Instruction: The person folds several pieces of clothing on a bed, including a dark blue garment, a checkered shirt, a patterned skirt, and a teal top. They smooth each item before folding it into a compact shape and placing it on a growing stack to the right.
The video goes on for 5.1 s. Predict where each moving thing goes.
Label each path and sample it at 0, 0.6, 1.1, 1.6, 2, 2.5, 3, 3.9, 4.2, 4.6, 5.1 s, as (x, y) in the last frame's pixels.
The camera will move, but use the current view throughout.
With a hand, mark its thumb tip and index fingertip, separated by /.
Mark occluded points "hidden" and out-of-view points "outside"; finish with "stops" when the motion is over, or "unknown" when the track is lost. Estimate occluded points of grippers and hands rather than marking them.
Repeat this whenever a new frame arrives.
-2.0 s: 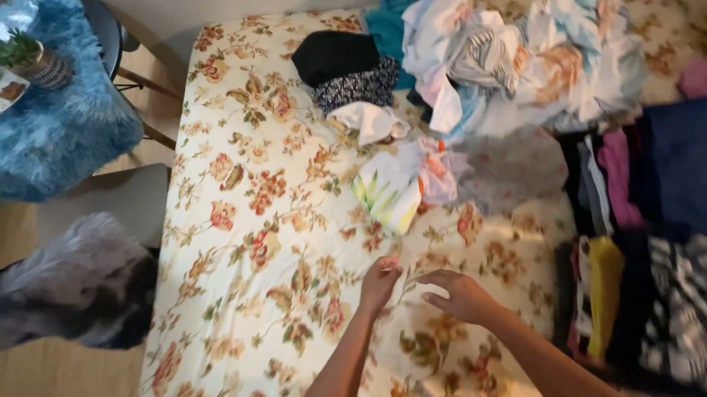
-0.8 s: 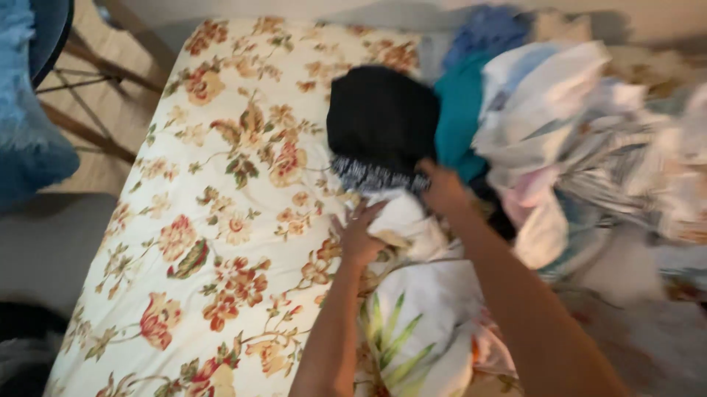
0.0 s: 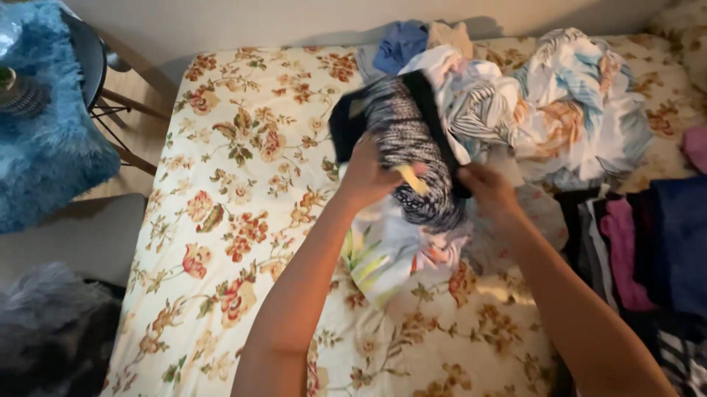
navy and white patterned shorts: (411, 154) (463, 350) outside outside outside outside outside outside outside outside hidden
black garment: (387, 108) (435, 182) stops
left hand: (413, 176)/(410, 160) (432, 373)/(428, 369) outside/(504, 360) outside outside outside (287, 368)/(280, 350) (418, 377)/(440, 346) outside/(403, 380) (272, 344)/(288, 325) outside
right hand: (460, 175)/(458, 173) (466, 320)/(464, 306) outside outside outside outside (477, 390)/(489, 380) (423, 388)/(434, 369) outside/(448, 383) (541, 365)/(547, 338) outside

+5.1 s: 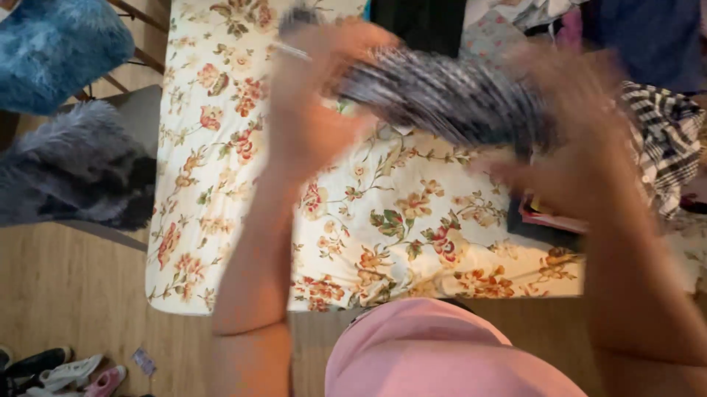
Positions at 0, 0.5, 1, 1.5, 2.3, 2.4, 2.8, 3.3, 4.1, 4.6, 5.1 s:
navy and white patterned shorts: (436, 97) (458, 198) (395, 151) (437, 154) (461, 90) (425, 124) (401, 210) (400, 214) (399, 221) (398, 224) (395, 214)
left hand: (376, 85)/(374, 38) (372, 213)/(374, 195) (379, 135)/(373, 129) (406, 157)/(360, 84) (412, 116)/(413, 69) (405, 158)/(406, 138) (386, 289)/(401, 269) (355, 241)/(355, 239) (347, 187)/(341, 187) (335, 213)/(322, 201) (365, 256)/(386, 241)
right hand: (489, 146)/(520, 62) (495, 139)/(495, 119) (425, 191)/(435, 137) (472, 157)/(477, 114) (511, 110)/(514, 56) (493, 171)/(488, 124) (449, 281)/(437, 265) (435, 265)/(438, 253) (424, 180)/(431, 172) (459, 222)/(462, 205) (453, 265)/(429, 242)

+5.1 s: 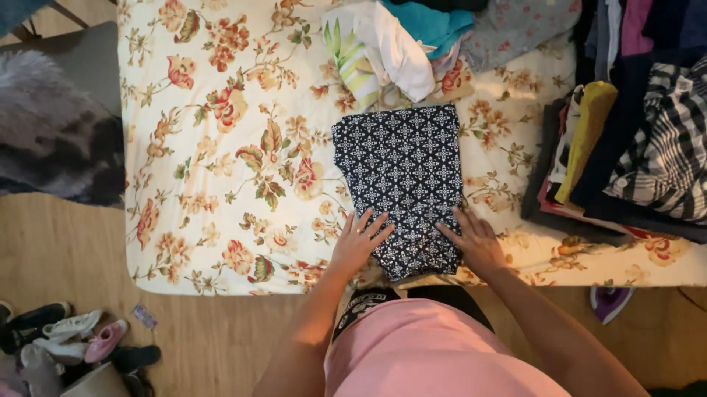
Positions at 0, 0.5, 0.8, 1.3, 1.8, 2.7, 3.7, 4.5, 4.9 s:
navy and white patterned shorts: (403, 187) (401, 167) (398, 162) (397, 157) (390, 176) (472, 231) outside outside outside
left hand: (370, 237)/(394, 225) (369, 190)/(368, 195) (364, 172)/(352, 176) (369, 178)/(361, 182) (310, 159)/(321, 156) (423, 198)/(427, 207) outside/(692, 29) outside outside
right hand: (462, 246)/(439, 223) (458, 190)/(453, 174) (434, 168)/(448, 157) (401, 201)/(388, 157) (423, 161)/(411, 170) (521, 247)/(525, 238) outside outside outside

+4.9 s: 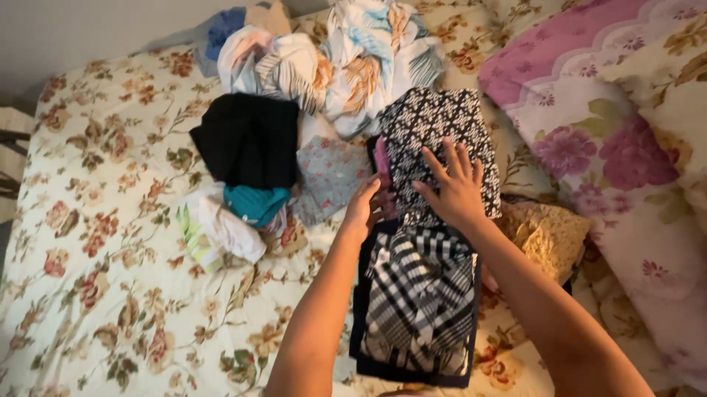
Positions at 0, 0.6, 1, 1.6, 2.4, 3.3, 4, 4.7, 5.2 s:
navy and white patterned shorts: (440, 154) (421, 178) stops
teal top: (255, 203) (255, 203) (255, 203) (255, 203) (254, 222) (109, 186) (146, 355) (193, 314) (193, 298)
left hand: (378, 181)/(379, 177) (286, 306)/(294, 291) (207, 348)/(218, 331) (199, 330)/(210, 319) (277, 243)/(286, 234) (149, 225)/(94, 196) (75, 342)/(64, 314) (197, 359)/(204, 326) (72, 344)/(107, 318)
right hand: (414, 186)/(423, 150) (350, 328)/(349, 294) (268, 388)/(262, 363) outside/(231, 373) (294, 247)/(295, 229) (57, 249)/(41, 163) outside/(186, 273) (155, 305)/(149, 244) outside

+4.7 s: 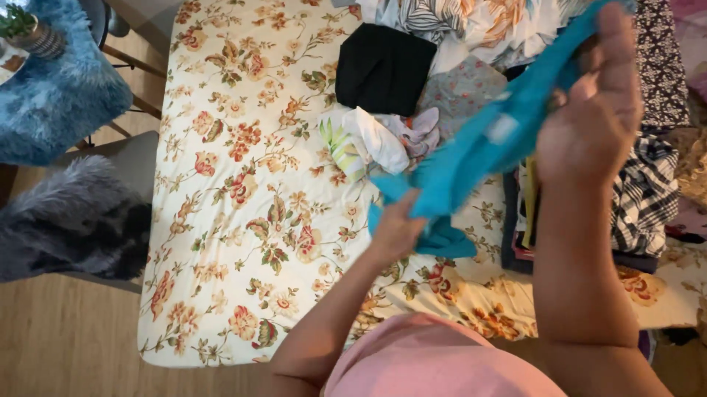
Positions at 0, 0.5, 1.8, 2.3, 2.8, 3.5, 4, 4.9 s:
teal top: (481, 149) (368, 190) (376, 211) (383, 229) (367, 98) (377, 216) (378, 227) (368, 178)
left hand: (425, 218)/(426, 193) (282, 213)/(299, 200) (280, 287)/(271, 296) (304, 301)/(310, 306) (201, 116)/(214, 96) (299, 311)/(291, 306) (288, 331)/(285, 332) (126, 247)/(151, 210)
right hand: (573, 77)/(605, 9) (267, 149)/(243, 128) (487, 253)/(491, 259) (494, 284)/(495, 287) (620, 59)/(607, 54) (514, 258)/(517, 252) (509, 293)/(521, 289) (674, 164)/(640, 127)

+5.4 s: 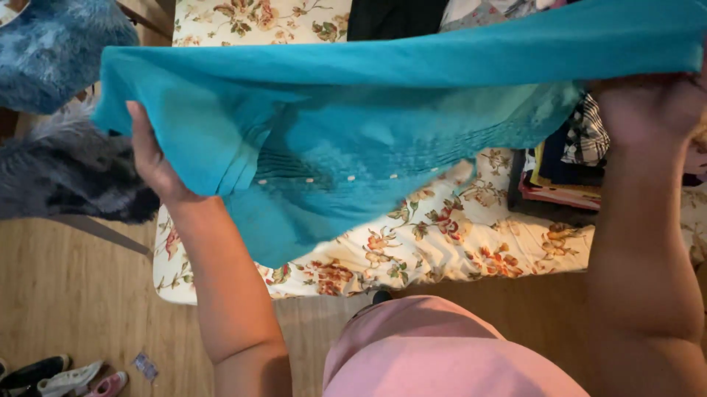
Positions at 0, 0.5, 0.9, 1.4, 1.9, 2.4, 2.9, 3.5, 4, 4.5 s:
teal top: (365, 116) (386, 147) (382, 207) (377, 213) (364, 191) (359, 194) (355, 203) (348, 188) (351, 183) (353, 181)
left hand: (132, 114)/(159, 100) (187, 178)/(199, 162) (281, 283)/(278, 282) (277, 287)/(267, 288) (241, 230)/(236, 227) (260, 220)/(257, 220) (276, 196)/(267, 197) (247, 252)/(236, 244) (265, 201)/(256, 194) (264, 190)/(261, 181)
right hand: (706, 51)/(678, 19) (642, 135)/(626, 127) (505, 251)/(509, 248) (507, 269)/(512, 266) (504, 211)/(505, 212) (468, 228)/(470, 216) (450, 242)/(451, 234) (382, 225)/(378, 220) (317, 226)/(313, 214) (351, 216)/(346, 203)

